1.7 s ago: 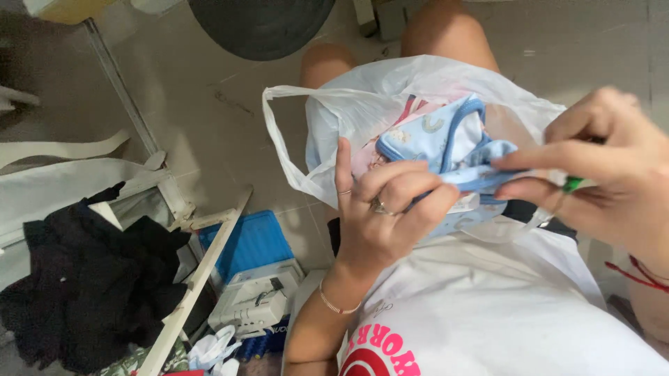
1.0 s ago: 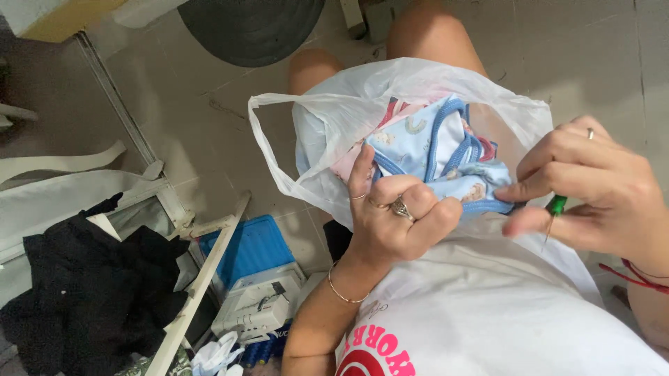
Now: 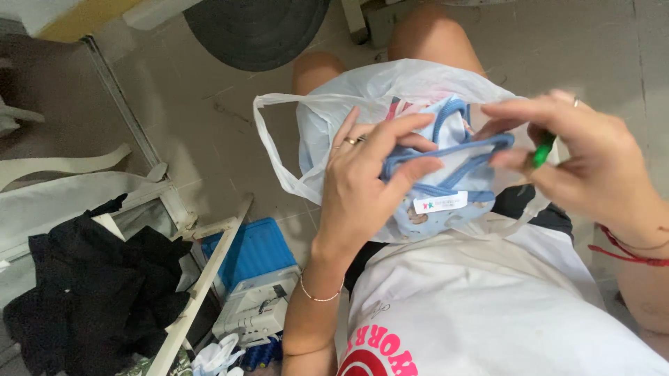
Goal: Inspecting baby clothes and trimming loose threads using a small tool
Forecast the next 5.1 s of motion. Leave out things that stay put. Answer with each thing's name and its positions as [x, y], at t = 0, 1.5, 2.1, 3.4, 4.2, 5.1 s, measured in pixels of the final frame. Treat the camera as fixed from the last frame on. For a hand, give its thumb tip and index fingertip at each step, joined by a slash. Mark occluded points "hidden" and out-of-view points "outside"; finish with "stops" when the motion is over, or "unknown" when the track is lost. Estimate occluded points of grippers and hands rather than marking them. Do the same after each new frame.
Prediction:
light blue printed baby garment with blue trim: [444, 183] [435, 170] [438, 178] stops
green-handled thread snips: [541, 155] [504, 209] [507, 170] [517, 162] [565, 130] [493, 121]
left hand: [441, 166]/[430, 123] [426, 209]/[414, 203] [420, 161]/[407, 164] [398, 151]/[410, 138] [418, 165]/[414, 150] [389, 164]/[392, 147]
right hand: [487, 161]/[485, 114] [455, 201]/[463, 195] [458, 147]/[463, 152] [456, 159]/[459, 162] [490, 126]/[495, 103] [457, 152]/[454, 136]

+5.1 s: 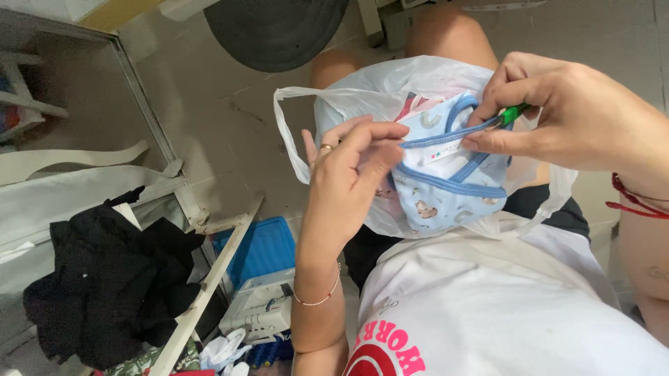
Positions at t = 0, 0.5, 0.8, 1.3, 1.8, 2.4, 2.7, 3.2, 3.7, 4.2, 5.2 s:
green-handled thread snips: [506, 117] [507, 116] [535, 89] [508, 118] [508, 122] [512, 125] [510, 123] [509, 123] [508, 124] [574, 85] [521, 117]
left hand: [403, 153]/[406, 139] [427, 159]/[417, 138] [425, 158]/[418, 140] [425, 157]/[416, 143] [428, 163]/[417, 155] [401, 170]/[413, 160] [422, 177]/[409, 158] [408, 171]/[412, 157] [408, 170]/[411, 158] [419, 164]/[409, 153] [419, 159]/[413, 146]
right hand: [469, 147]/[466, 132] [472, 146]/[468, 132] [494, 113]/[482, 101] [474, 150]/[467, 132] [478, 149]/[478, 136] [476, 151]/[472, 138] [473, 151]/[467, 137] [473, 152]/[465, 136] [472, 150]/[467, 134] [501, 103]/[499, 90] [487, 146]/[478, 132]

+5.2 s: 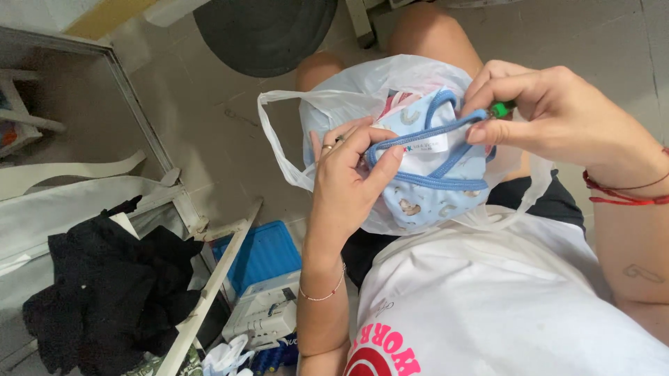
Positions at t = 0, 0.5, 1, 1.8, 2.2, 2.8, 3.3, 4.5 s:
green-handled thread snips: [500, 110] [494, 106] [495, 104] [517, 101] [477, 107] [474, 110] [472, 112] [490, 110]
left hand: [401, 156]/[396, 143] [399, 154]/[395, 145] [398, 155]/[397, 142] [369, 143]/[381, 136] [398, 158]/[391, 142] [402, 155]/[392, 146] [404, 153]/[391, 148] [396, 151]/[392, 156]
right hand: [468, 140]/[459, 126] [467, 124]/[464, 137] [466, 119]/[454, 126] [463, 129]/[461, 96] [446, 139]/[446, 121] [451, 139]/[447, 126] [456, 140]/[451, 127] [474, 142]/[455, 133]

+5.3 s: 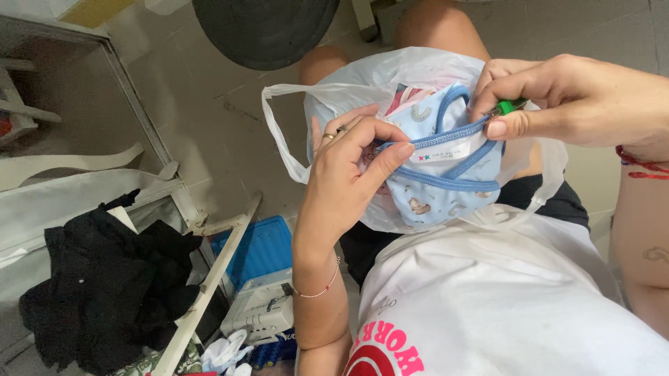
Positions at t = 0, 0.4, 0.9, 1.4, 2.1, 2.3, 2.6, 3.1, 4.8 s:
left hand: [407, 148]/[401, 153] [409, 157]/[399, 135] [400, 151]/[397, 139] [399, 150]/[396, 139] [412, 162]/[401, 144] [415, 157]/[402, 148] [413, 155]/[399, 144] [407, 156]/[394, 139] [354, 220]/[346, 216]
right hand: [491, 135]/[472, 133] [489, 129]/[469, 120] [497, 129]/[476, 127] [490, 124]/[473, 115] [463, 141]/[466, 122] [464, 140]/[466, 123] [467, 143]/[458, 117] [471, 140]/[464, 121] [650, 12]/[664, 13]

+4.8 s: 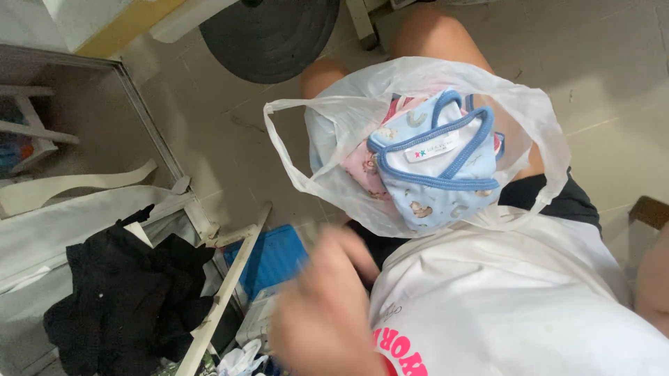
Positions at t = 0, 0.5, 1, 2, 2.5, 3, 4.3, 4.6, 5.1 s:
light blue printed baby garment with blue trim: [435, 165] [435, 165] [444, 167] [443, 172] [443, 171] [441, 166] [448, 170] stops
green-handled thread snips: hidden hidden [547, 133] [485, 164] [485, 163] [504, 152] [496, 114] stops
left hand: [355, 226]/[347, 222] [365, 321]/[372, 313] [417, 261]/[405, 235] [406, 152]/[411, 154] [398, 145]/[400, 160] [374, 161]/[370, 159] [423, 177]/[397, 158] [420, 169]/[398, 151] [422, 174]/[401, 145]

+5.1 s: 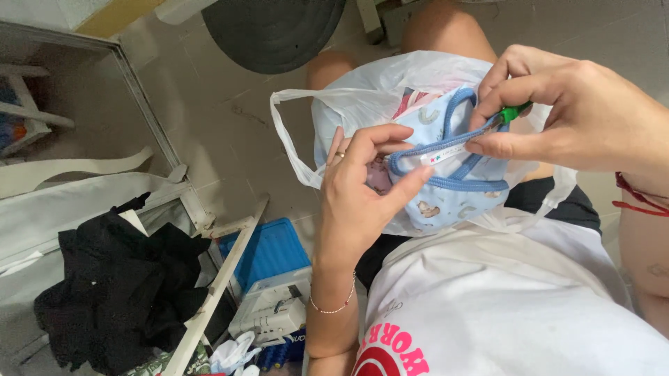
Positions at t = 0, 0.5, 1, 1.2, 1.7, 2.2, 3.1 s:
light blue printed baby garment with blue trim: [450, 167] [448, 165] [454, 176] [451, 174] [448, 167] [450, 165] [466, 184]
green-handled thread snips: [507, 115] [520, 150] [563, 186] [548, 196] [528, 127] [522, 118] hidden
left hand: [426, 170]/[407, 140] [420, 167]/[425, 184] [410, 210]/[433, 213] [426, 203]/[429, 198] [432, 170]/[405, 137] [427, 158]/[407, 135] [442, 178]/[416, 134]
right hand: [474, 149]/[469, 133] [485, 169]/[485, 156] [508, 191]/[500, 187] [507, 195]/[494, 180] [477, 149]/[481, 136] [478, 144]/[478, 128] outside

